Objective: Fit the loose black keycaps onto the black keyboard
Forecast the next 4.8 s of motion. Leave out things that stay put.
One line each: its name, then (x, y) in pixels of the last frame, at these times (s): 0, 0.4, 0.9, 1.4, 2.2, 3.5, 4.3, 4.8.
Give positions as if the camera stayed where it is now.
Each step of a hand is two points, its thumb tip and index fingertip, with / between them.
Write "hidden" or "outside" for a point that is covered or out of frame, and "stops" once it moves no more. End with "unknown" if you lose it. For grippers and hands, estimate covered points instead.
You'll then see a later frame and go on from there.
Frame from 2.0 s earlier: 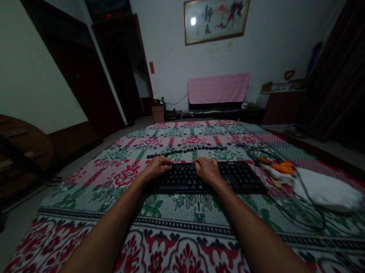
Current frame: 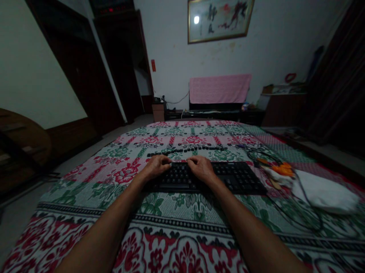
left hand: (170, 166)/(172, 163) (172, 168)/(174, 166) (173, 167)/(174, 168) (173, 166)/(174, 168) (173, 167)/(174, 166) (166, 158)/(167, 158) (165, 155)/(166, 151) (165, 157)/(166, 154)
right hand: (189, 160)/(186, 162) (190, 162)/(185, 164) (190, 162)/(185, 163) (195, 157)/(191, 157) (204, 157)/(199, 156) (207, 159)/(201, 158) stops

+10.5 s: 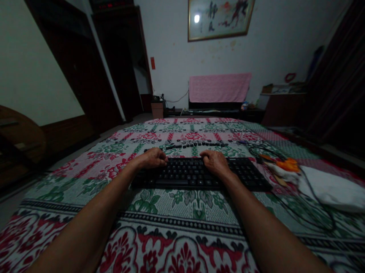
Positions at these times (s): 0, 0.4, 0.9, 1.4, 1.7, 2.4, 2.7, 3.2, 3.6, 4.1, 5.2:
left hand: (165, 164)/(167, 165) (164, 163)/(165, 164) (164, 164)/(166, 164) (166, 162)/(166, 165) (168, 162)/(165, 166) (166, 162)/(166, 163) (167, 160)/(167, 161) (147, 153)/(150, 152) (139, 166)/(142, 163) (140, 170)/(143, 165) (136, 162)/(140, 157)
right hand: (206, 157)/(200, 155) (205, 157)/(200, 155) (205, 157)/(200, 155) (205, 157)/(200, 155) (205, 157)/(200, 155) (200, 152)/(194, 150) (183, 153)/(179, 151) (203, 162)/(198, 160) (217, 176)/(211, 171) (217, 177)/(212, 175) (217, 174)/(211, 170)

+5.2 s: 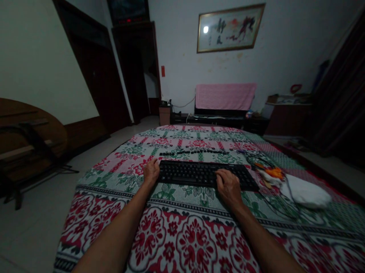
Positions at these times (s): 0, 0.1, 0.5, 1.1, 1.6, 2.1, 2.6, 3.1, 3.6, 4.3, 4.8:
black keycap: (176, 153) (176, 153) (176, 153) (174, 153) (174, 153) (175, 161) stops
left hand: (156, 163)/(158, 159) (156, 161)/(157, 158) (158, 162)/(161, 160) (158, 162)/(162, 160) (158, 163)/(162, 160) (157, 163)/(162, 160) (158, 162)/(162, 160) (158, 162)/(162, 160) (158, 162)/(162, 160) (167, 162)/(172, 160) (173, 164)/(176, 164)
right hand: (218, 176)/(214, 172) (216, 173)/(212, 169) (179, 155)/(177, 154) (173, 154)/(174, 153) (175, 154)/(176, 155) (178, 164)/(178, 165) stops

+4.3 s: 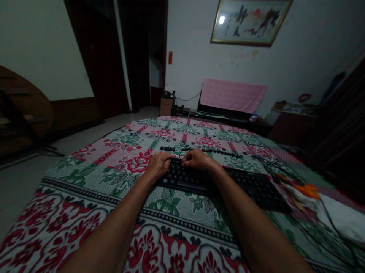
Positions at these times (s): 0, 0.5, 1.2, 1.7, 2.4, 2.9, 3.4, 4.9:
black keycap: (173, 149) (173, 149) (173, 149) (173, 149) (173, 149) (173, 150) (177, 159) (177, 160)
left hand: (171, 160)/(176, 158) (178, 164)/(182, 164) (175, 165)/(183, 164) (174, 165)/(183, 165) (165, 156)/(171, 153) (164, 159)/(170, 159) (169, 159)/(175, 158) (174, 163)/(177, 163)
right hand: (184, 165)/(184, 165) (184, 164)/(184, 166) (184, 164)/(183, 165) (184, 162)/(185, 165) (180, 153)/(178, 153) (175, 151)/(174, 150) (180, 163)/(178, 164) (180, 160)/(179, 164)

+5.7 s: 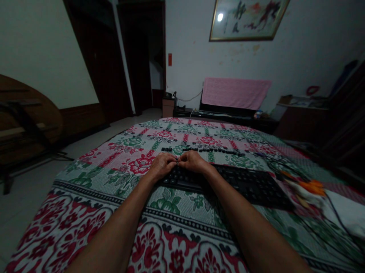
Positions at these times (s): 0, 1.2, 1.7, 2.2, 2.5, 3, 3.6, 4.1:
left hand: (175, 163)/(177, 163) (175, 163)/(177, 164) (174, 163)/(177, 165) (174, 163)/(177, 164) (174, 163)/(177, 164) (174, 163)/(177, 164) (170, 149)/(172, 149) (173, 149)/(174, 152)
right hand: (180, 164)/(180, 166) (179, 163)/(178, 165) (180, 164)/(178, 165) (179, 164)/(177, 164) (179, 165)/(178, 164) (180, 163)/(178, 164) (188, 156)/(188, 161) (188, 156)/(187, 160)

